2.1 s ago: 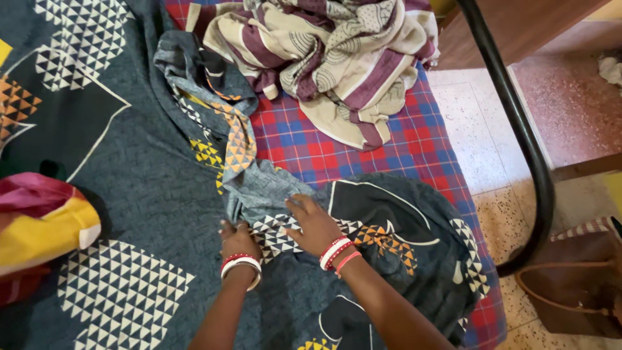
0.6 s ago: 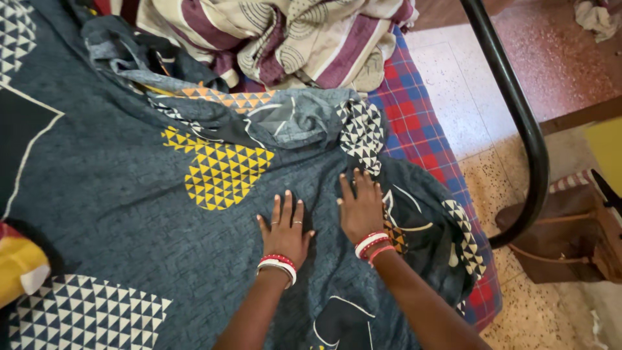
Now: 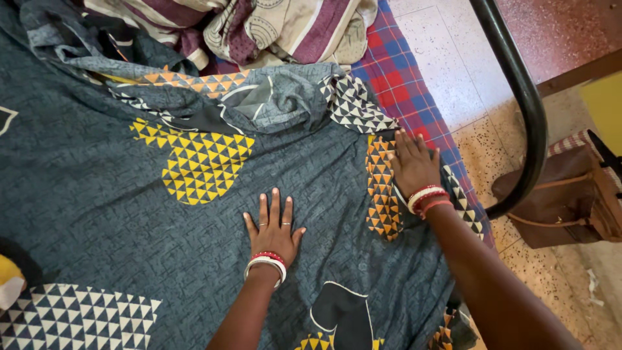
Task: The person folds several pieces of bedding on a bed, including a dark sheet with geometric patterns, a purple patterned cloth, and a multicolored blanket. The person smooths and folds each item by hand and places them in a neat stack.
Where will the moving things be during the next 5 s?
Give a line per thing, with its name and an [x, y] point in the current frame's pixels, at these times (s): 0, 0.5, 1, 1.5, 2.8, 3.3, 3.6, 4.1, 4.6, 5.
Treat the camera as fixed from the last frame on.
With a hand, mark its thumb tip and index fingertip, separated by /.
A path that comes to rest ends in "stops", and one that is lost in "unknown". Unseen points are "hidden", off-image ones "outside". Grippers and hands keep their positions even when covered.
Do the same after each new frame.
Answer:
dark bedsheet with geometric heart patterns: [214, 214] [216, 212] [237, 223] [280, 246] [266, 249] [270, 253] [277, 251] [287, 263] [297, 264] [303, 265]
left hand: [304, 229]/[289, 198] [300, 230]/[286, 199] [296, 234]/[278, 208] [404, 273]/[380, 248] [409, 302]/[393, 271] [403, 301]/[387, 270] [403, 298]/[388, 271] [434, 323]/[414, 295] [427, 334]/[407, 305] [460, 345]/[435, 306]
right hand: [392, 155]/[399, 132] [376, 206]/[389, 181] [390, 213]/[390, 186] [463, 214]/[475, 194] [470, 257]/[493, 256] [460, 268]/[464, 275] [462, 270]/[469, 271] [513, 274]/[512, 275] [517, 296]/[520, 291] [500, 284]/[492, 288]

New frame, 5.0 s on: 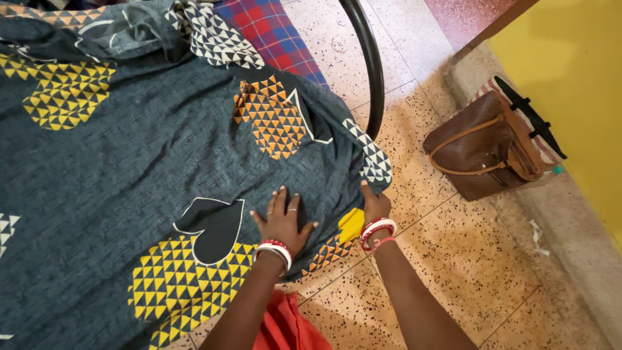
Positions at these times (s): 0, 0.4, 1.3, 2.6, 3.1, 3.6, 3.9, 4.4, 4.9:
dark bedsheet with geometric heart patterns: [155, 160] [168, 156] [171, 157] [165, 161] [161, 161] [164, 158] [167, 159] [163, 161] [159, 165]
left hand: [314, 225]/[295, 197] [352, 212]/[328, 177] [300, 177]/[310, 178] [309, 220]/[299, 198] [319, 231]/[297, 196] [324, 240]/[295, 191] [328, 216]/[302, 169] [305, 188]/[286, 157] [320, 202]/[300, 163]
right hand: [366, 181]/[369, 192] [390, 169]/[375, 169] [329, 185]/[327, 184] [361, 196]/[366, 195] [380, 203]/[389, 205] [363, 180]/[359, 189] [354, 170]/[359, 171] [326, 213]/[331, 209] [358, 172]/[347, 159]

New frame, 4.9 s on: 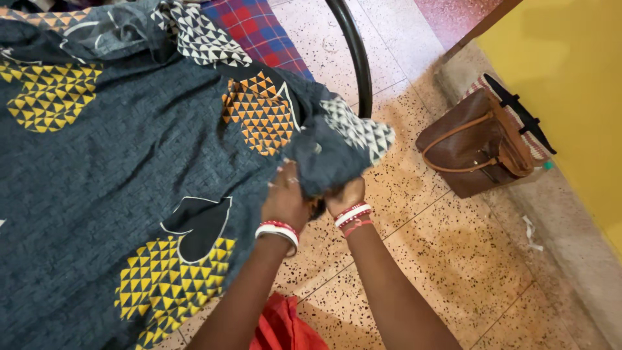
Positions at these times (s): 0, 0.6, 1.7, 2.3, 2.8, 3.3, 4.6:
dark bedsheet with geometric heart patterns: [146, 163] [150, 159] [135, 171] [140, 171] [135, 167] [129, 163] [124, 120]
left hand: [311, 199]/[289, 159] [296, 244]/[277, 195] [279, 232]/[269, 211] [232, 225]/[214, 214] [241, 230]/[209, 206] [224, 218]/[200, 197] [192, 119]/[165, 96]
right hand: [349, 168]/[339, 155] [343, 210]/[334, 172] [327, 208]/[311, 190] [328, 193]/[310, 182] [246, 198]/[240, 174] [269, 139]/[279, 124] [184, 109]/[174, 86]

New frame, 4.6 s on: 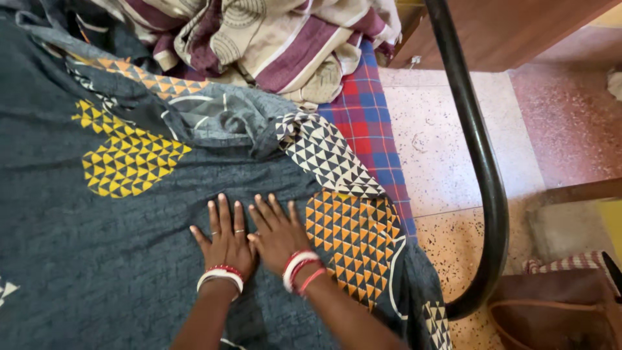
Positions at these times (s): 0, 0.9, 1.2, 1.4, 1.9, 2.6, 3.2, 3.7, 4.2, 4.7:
dark bedsheet with geometric heart patterns: [185, 228] [188, 214] [180, 228] [178, 230] [174, 218] [189, 185] [210, 192] [203, 190] [212, 182] [208, 166]
left hand: [254, 235]/[236, 203] [261, 223]/[243, 172] [257, 229]/[243, 176] [260, 231]/[239, 178] [253, 221]/[251, 155] [280, 172]/[295, 110] [267, 164]/[286, 105] [213, 151]/[223, 136] [199, 118]/[204, 96] [201, 121]/[211, 98]
right hand: [251, 236]/[250, 205] [292, 221]/[294, 190] [343, 178]/[352, 168] [297, 193]/[297, 169] [312, 174]/[326, 160] [314, 172]/[328, 156] [307, 167]/[322, 155] [206, 174]/[215, 143] [270, 167]/[277, 149] [283, 149]/[288, 141]

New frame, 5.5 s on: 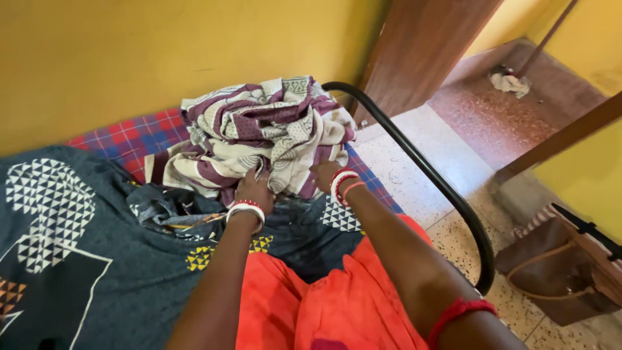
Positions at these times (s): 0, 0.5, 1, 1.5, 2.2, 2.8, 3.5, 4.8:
purple and cream patterned cloth: [262, 138] [262, 142] [263, 137] [260, 148] [259, 145] [269, 146] [251, 124] [240, 129]
left hand: [272, 197]/[266, 173] [265, 182]/[247, 145] [268, 171]/[262, 134] [257, 153]/[237, 114] [266, 175]/[243, 140] [256, 171]/[253, 153] [215, 132]/[207, 95] [202, 134]/[195, 96]
right hand: [314, 181]/[309, 168] [314, 160]/[308, 114] [303, 168]/[291, 133] [293, 135]/[291, 95] [309, 172]/[302, 134] [318, 165]/[314, 132] [304, 122]/[300, 93] [285, 130]/[292, 91]

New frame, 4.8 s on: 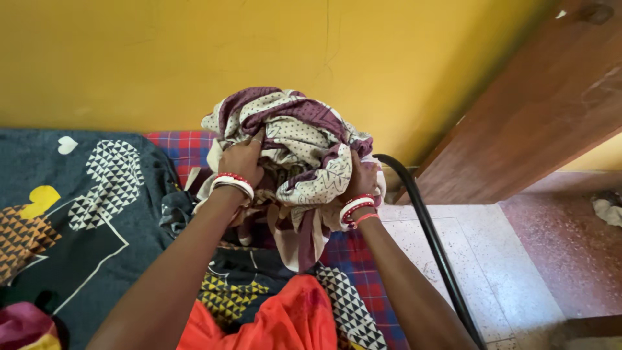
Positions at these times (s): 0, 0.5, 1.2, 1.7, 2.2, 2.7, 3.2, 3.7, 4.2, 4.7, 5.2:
dark bedsheet with geometric heart patterns: [121, 238] [121, 238] [121, 238] [121, 238] [121, 238] [121, 238] [121, 238] [121, 238] [121, 238] [121, 238] [106, 170]
purple and cream patterned cloth: [292, 165] [272, 187] [275, 177] [281, 198] [281, 210] [270, 201] [229, 126] [100, 135] [45, 241] [45, 259] [42, 257]
left hand: [254, 165]/[260, 131] [226, 194]/[232, 170] [239, 165]/[247, 135] [248, 203]/[249, 176] [242, 209]/[245, 189] [234, 207]/[231, 181] [189, 137]/[179, 95] [27, 123]/[7, 95] [9, 198]/[2, 180] [174, 212]/[174, 196] [191, 219]/[190, 203]
right hand: [331, 182]/[350, 149] [305, 219]/[314, 191] [304, 181]/[310, 156] [315, 209]/[319, 182] [314, 218]/[316, 192] [308, 211]/[312, 176] [308, 114]/[306, 86] [162, 144]/[175, 98] [86, 247]/[111, 203] [203, 214]/[191, 207] [212, 221]/[216, 198]

